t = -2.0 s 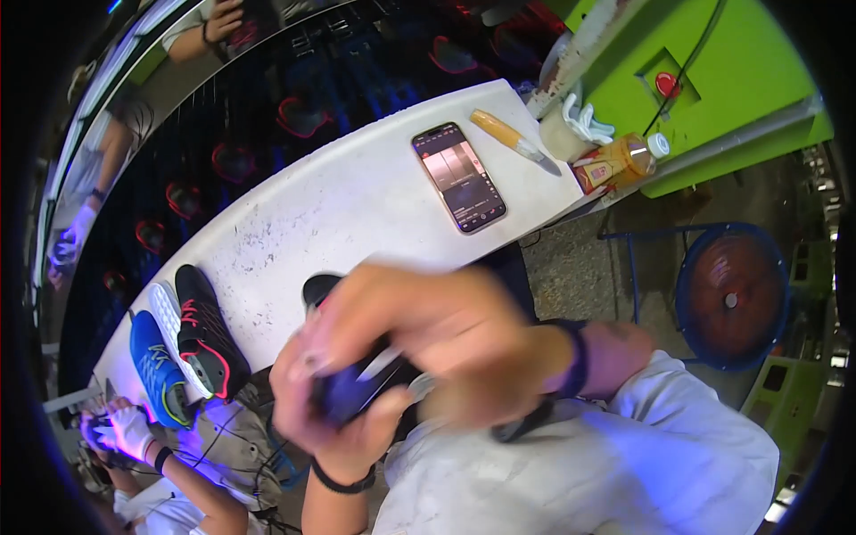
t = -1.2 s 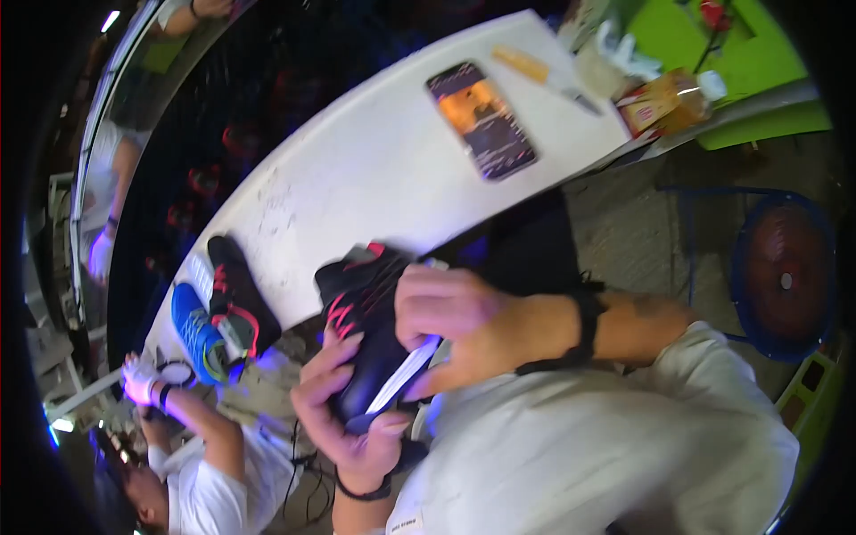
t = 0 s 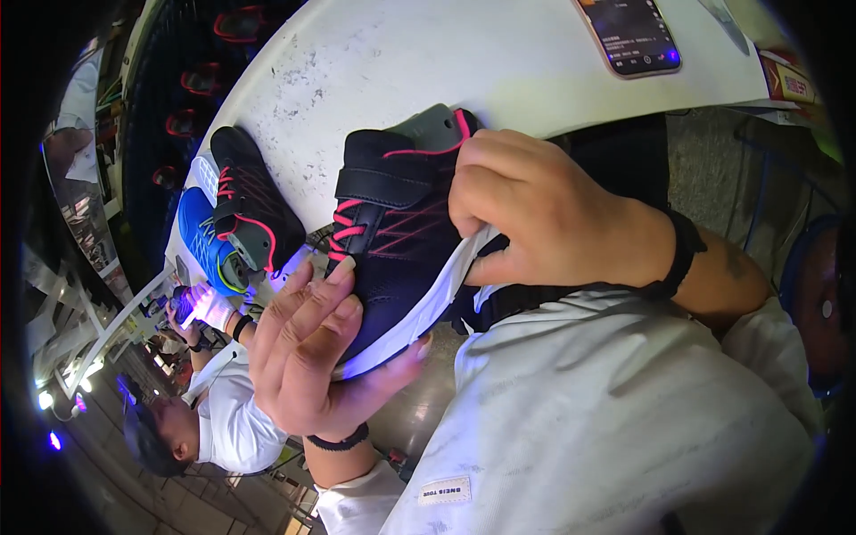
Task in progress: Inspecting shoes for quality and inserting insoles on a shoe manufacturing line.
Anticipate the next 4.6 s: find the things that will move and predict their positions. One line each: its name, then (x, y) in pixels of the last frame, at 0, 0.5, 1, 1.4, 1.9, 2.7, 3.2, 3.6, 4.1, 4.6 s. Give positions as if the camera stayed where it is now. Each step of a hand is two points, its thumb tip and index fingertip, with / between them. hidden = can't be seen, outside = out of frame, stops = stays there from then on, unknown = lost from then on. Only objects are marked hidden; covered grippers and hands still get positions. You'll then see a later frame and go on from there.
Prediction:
black shoe upper with pink laces: (399, 227) (384, 187) (232, 207) (244, 277) (280, 250) (229, 215) (268, 135) (431, 103) (388, 128) (407, 123)
white sole with black tread: (425, 310) (392, 269) (273, 122) (238, 251) (228, 206) (278, 167) (322, 220) (435, 151) (445, 152) (453, 148)
yellow-handled knife: (722, 16) (722, 16) (722, 16) (722, 16) (722, 16) (722, 16) (722, 16) outside (436, 10) (388, 41)
left hand: (423, 330)/(351, 312) (382, 277)/(349, 222) (357, 231)/(237, 168) (314, 271)/(253, 196) (336, 263)/(279, 212) (174, 201)/(181, 131) (397, 249)/(308, 150) (450, 174)/(436, 61) (484, 175)/(380, 41) (481, 169)/(405, 73)
right hand: (475, 264)/(482, 232) (416, 274)/(397, 240) (165, 370)/(146, 112) (277, 281)/(208, 240) (270, 268)/(173, 165) (205, 245)/(184, 57) (421, 296)/(351, 89) outside outside outside/(372, 78)

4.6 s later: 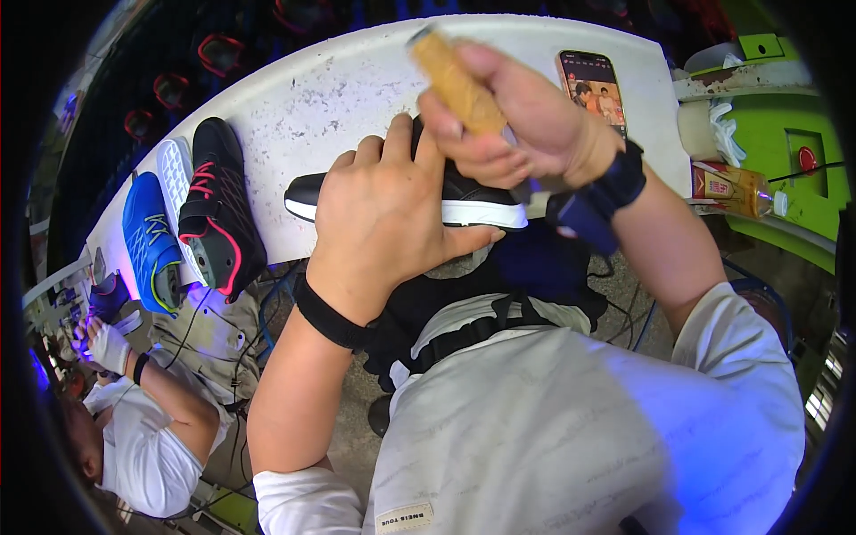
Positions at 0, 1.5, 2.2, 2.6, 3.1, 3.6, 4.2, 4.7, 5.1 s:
yellow-handled knife: (479, 114) (650, 109) stops
black shoe upper with pink laces: hidden (174, 93) (173, 74) (395, 225) (378, 183) (512, 252) (491, 291) (502, 286) (533, 239)
white sole with black tread: hidden hidden hidden (224, 92) (643, 342) (520, 351) (519, 393) (539, 385) (579, 328)
left hand: (471, 235)/(437, 137) (190, 81)/(183, 83) (165, 80)/(169, 85) (329, 207)/(336, 167) (395, 251)/(359, 175) (491, 399)/(420, 332) (506, 404)/(449, 394) (520, 380)/(463, 391) (571, 323)/(525, 308)

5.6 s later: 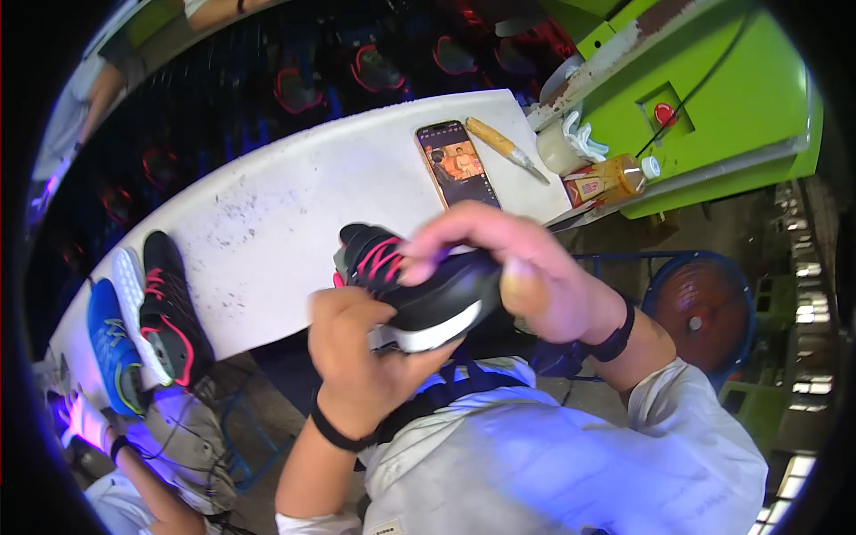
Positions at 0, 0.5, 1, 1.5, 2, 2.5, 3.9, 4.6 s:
black shoe upper with pink laces: (408, 274) (330, 358) (360, 318) (364, 308) (347, 323) (314, 322) (245, 293) (317, 207)
white sole with black tread: (439, 328) (364, 378) (378, 368) (404, 391) (374, 409) (339, 380) (319, 209) (361, 178)
left hand: (453, 340)/(377, 315) (322, 468)/(258, 384) (359, 422)/(276, 359) (418, 405)/(347, 372) (406, 414)/(331, 371) (344, 405)/(285, 373) (252, 329)/(210, 272) (333, 254)/(273, 200)
right hand: (505, 286)/(416, 256) (564, 357)/(567, 334) (399, 398)/(393, 335) (408, 386)/(427, 346) (389, 397)/(397, 370) (365, 368)/(366, 322) (316, 207)/(287, 140) (331, 142)/(276, 104)

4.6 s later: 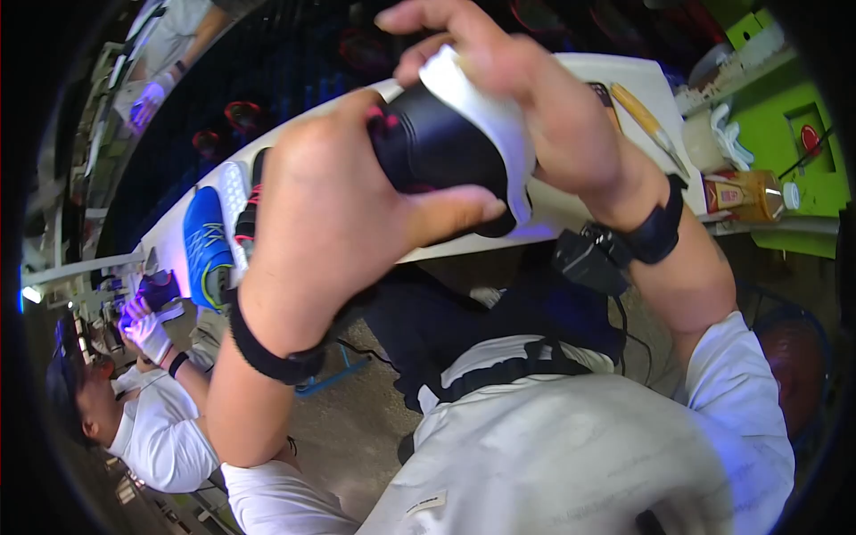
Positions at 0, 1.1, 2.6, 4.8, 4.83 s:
black shoe upper with pink laces: (435, 150) (382, 279) hidden hidden hidden
white sole with black tread: (488, 127) (402, 315) hidden hidden hidden
white sole with black tread: hidden hidden (132, 41) (483, 183) (484, 183)
left hand: (448, 200)/(389, 135) (382, 346)/(319, 291) (118, 99)/(108, 99) (221, 117)/(216, 124) (218, 115)/(212, 123)
right hand: (453, 84)/(390, 38) (452, 299)/(455, 261) unknown

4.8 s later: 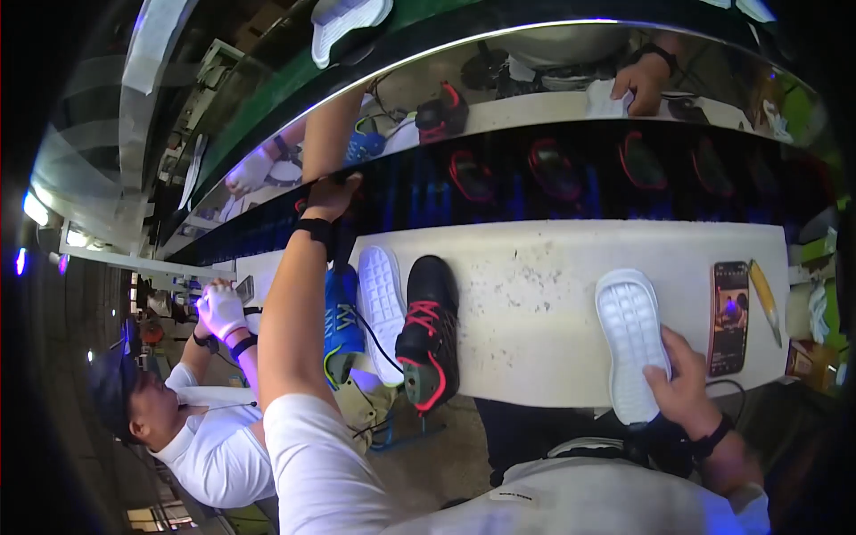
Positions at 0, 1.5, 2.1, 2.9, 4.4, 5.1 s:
black shoe upper with pink laces: (341, 190) (548, 338) (564, 448) (633, 470) (695, 438) (603, 469)
white sole with black tread: (631, 345) (639, 375) (689, 487) (631, 521) (692, 474) (597, 515)
left hand: (360, 177)/(349, 181) (581, 390)/(597, 351) (504, 481)/(529, 413) (621, 529)/(591, 513) (691, 481)/(721, 393) outside/(544, 506)
right hand: (653, 369)/(655, 329) (634, 456)/(643, 442) (700, 479)/(710, 453) (631, 534)/(666, 502) (715, 476)/(708, 449) (589, 518)/(618, 500)

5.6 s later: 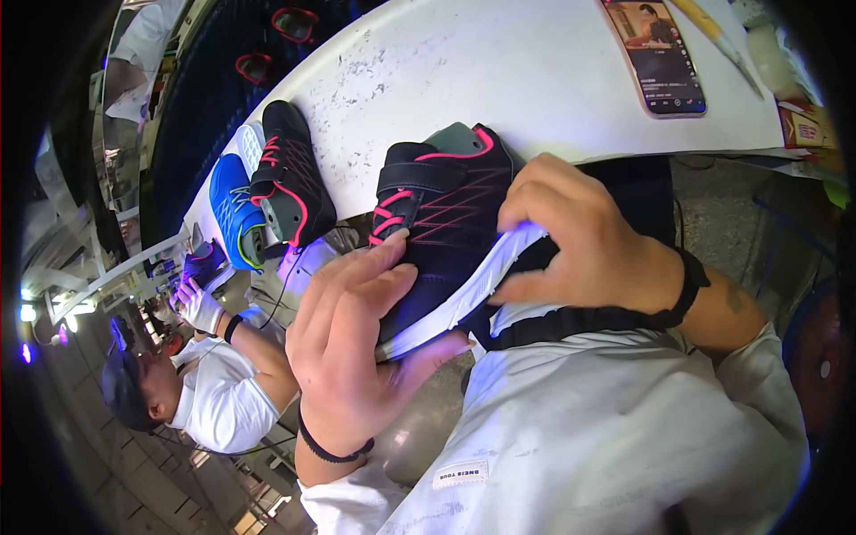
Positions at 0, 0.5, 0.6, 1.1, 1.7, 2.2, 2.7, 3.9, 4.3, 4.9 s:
black shoe upper with pink laces: (439, 227) (419, 217) (401, 229) (426, 49) (326, 162) (324, 225) (461, 64) (411, 216) hidden hidden
white sole with black tread: (461, 297) (431, 292) (414, 289) (586, 86) (360, 72) (329, 169) (493, 2) (429, 269) hidden hidden
left hand: (464, 341)/(393, 278) (426, 317)/(373, 277) (423, 318)/(351, 221) (494, 236)/(305, 67) (381, 202)/(318, 137) (409, 238)/(327, 180) (522, 150)/(384, 64) (415, 302)/(345, 239) (261, 50)/(268, 48) (255, 49)/(259, 54)
right hand: (494, 283)/(512, 227) (473, 265)/(488, 222) (461, 273)/(460, 230) unknown

